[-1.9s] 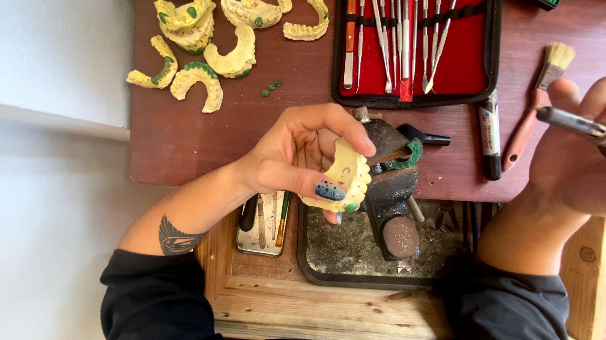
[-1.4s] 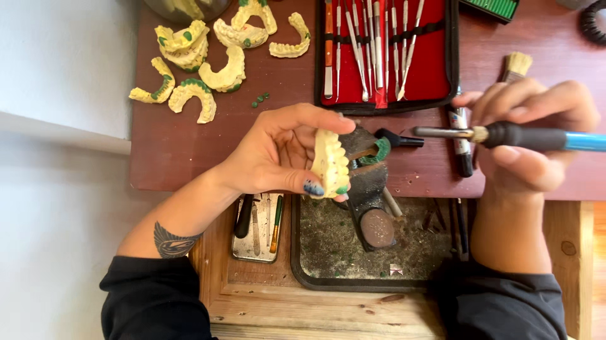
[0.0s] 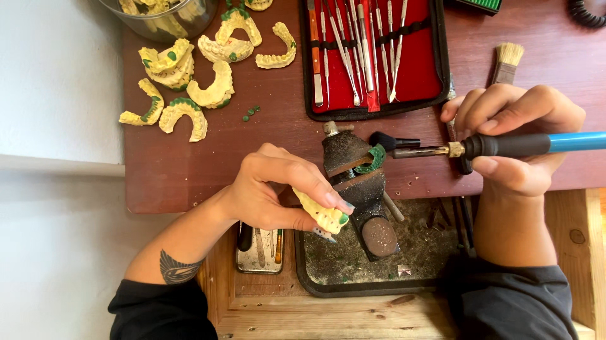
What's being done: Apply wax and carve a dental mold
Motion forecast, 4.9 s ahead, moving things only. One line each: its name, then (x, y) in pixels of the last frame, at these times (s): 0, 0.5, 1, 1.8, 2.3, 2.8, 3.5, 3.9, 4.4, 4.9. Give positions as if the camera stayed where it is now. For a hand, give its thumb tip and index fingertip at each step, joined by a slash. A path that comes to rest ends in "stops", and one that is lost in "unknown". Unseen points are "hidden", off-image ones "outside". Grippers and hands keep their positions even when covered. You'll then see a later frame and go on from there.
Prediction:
blue-handled soldering iron: (513, 145) (509, 147) (507, 146) (470, 195) (463, 202) (460, 203) stops
left hand: (323, 230)/(333, 202) (323, 232)/(337, 201) (323, 230)/(333, 204) (318, 229)/(322, 206) stops
right hand: (479, 159)/(495, 132) (478, 163)/(493, 133) (476, 162)/(493, 133) (446, 216)/(462, 185) (436, 228)/(455, 193) (435, 229)/(454, 195) stops

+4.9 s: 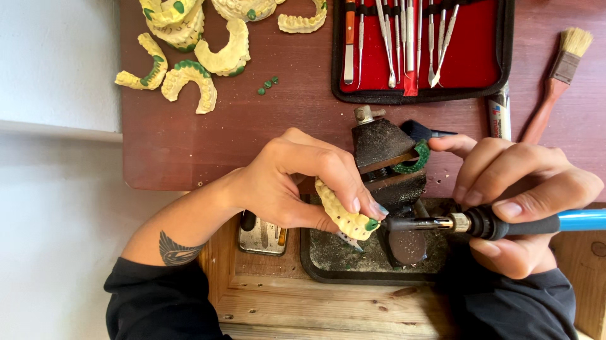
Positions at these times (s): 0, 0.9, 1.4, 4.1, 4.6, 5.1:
yellow dental mold with a green wax tooth: (347, 214) (347, 214) (346, 214) (309, 192) (308, 199) (308, 199)
blue-handled soldering iron: (519, 224) (520, 224) (521, 225) hidden (594, 117) (592, 115)
left hand: (346, 234)/(355, 211) (346, 233)/(354, 211) (348, 234)/(354, 211) (292, 207)/(354, 125) (306, 215)/(328, 175) (310, 232)/(332, 179)

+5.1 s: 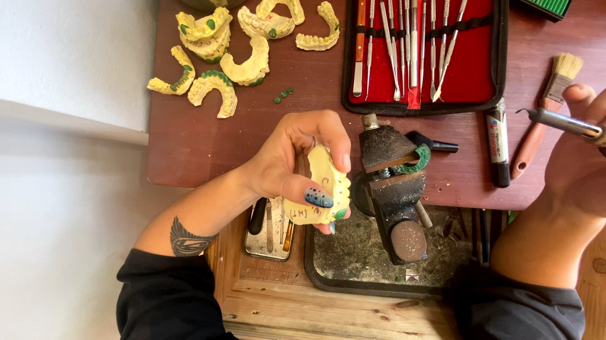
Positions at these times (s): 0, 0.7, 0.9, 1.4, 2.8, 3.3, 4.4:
yellow dental mold with a green wax tooth: (325, 186) (336, 190) (342, 205) (354, 208) (363, 201) stops
blue-handled soldering iron: (585, 130) outside outside outside outside outside outside
left hand: (326, 213)/(346, 171) (323, 222)/(350, 174) (329, 244)/(358, 189) (351, 240)/(371, 207) (362, 228)/(382, 195) stops
right hand: outside/(598, 146) outside/(600, 140) outside outside outside outside outside

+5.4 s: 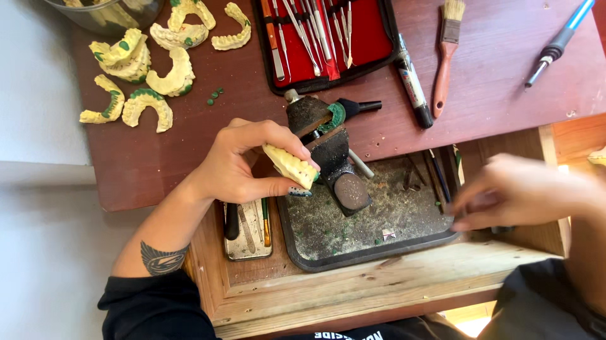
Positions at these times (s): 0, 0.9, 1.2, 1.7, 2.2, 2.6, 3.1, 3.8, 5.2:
thin metal needle file: hidden (393, 187) (401, 210) (334, 174) (333, 173) (327, 172) (357, 157) (328, 163) (327, 162)
left hand: (303, 191)/(306, 157) (300, 196)/(305, 154) (283, 203)/(292, 168) (291, 195)/(294, 163) (292, 193)/(295, 160) (288, 192)/(294, 159) (289, 194)/(297, 156) stops
right hand: (466, 220)/(461, 213) (390, 192)/(389, 193) (416, 210)/(392, 196) (353, 171)/(335, 173) (349, 173)/(335, 172) (342, 170)/(329, 170) (368, 153)/(359, 156) (348, 154)/(328, 163) (349, 155)/(328, 167)

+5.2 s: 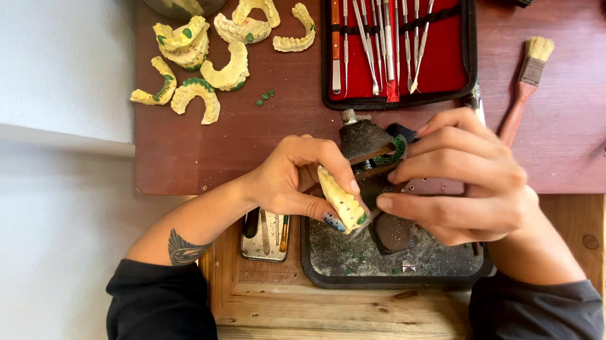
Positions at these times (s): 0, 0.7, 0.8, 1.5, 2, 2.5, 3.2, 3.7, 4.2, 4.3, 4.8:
thin metal needle file: (384, 200) (381, 205) (386, 197) (403, 190) (395, 192) (396, 198) (444, 226) (455, 248) (414, 262) (381, 255) (394, 243)
left hand: (330, 220)/(351, 187) (330, 220)/(349, 188) (330, 219)/(349, 187) (330, 223)/(350, 190) (332, 224)/(349, 193) (332, 224)/(349, 193) (332, 221)/(352, 186) (330, 221)/(351, 187) (335, 225)/(354, 179) (336, 221)/(359, 171) (333, 233)/(360, 196)
right hand: (414, 199)/(383, 204) (415, 197)/(380, 201) (413, 198)/(380, 201) (422, 191)/(402, 193) (413, 193)/(390, 199) (413, 195)/(391, 198) (419, 256)/(375, 221) (404, 258)/(392, 242) (402, 296)/(396, 293) (404, 275)/(394, 277) (403, 304)/(397, 282)

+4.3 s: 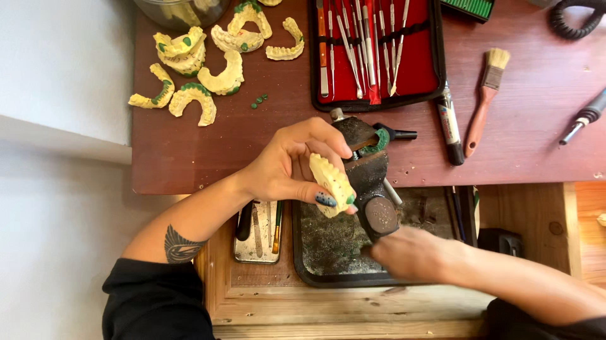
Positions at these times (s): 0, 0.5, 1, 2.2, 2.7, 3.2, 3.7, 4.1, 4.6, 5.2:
thin metal needle file: (369, 249) (380, 233) (397, 208) (397, 208) (397, 208) hidden hidden hidden hidden hidden
silver-handled carving knife: (369, 47) (369, 47) (369, 47) (370, 67) (369, 67) (408, 36) (427, 153) (431, 191) (428, 185) (430, 196)
left hand: (326, 201)/(344, 157) (324, 211)/(346, 177) (323, 217)/(343, 177) (317, 207)/(341, 169) (317, 205)/(338, 168) (315, 206)/(338, 169) (317, 203)/(339, 168) (313, 200)/(344, 172) (319, 200)/(346, 173) (321, 199)/(347, 173)
right hand: (392, 264)/(383, 268) (392, 292)/(386, 273) (380, 49)/(382, 37) (363, 54)/(366, 31) (360, 54)/(374, 56) (415, 25)/(425, 37) (466, 197)/(466, 179) (387, 213)/(403, 202) (373, 202)/(382, 204) (364, 213)/(379, 210)

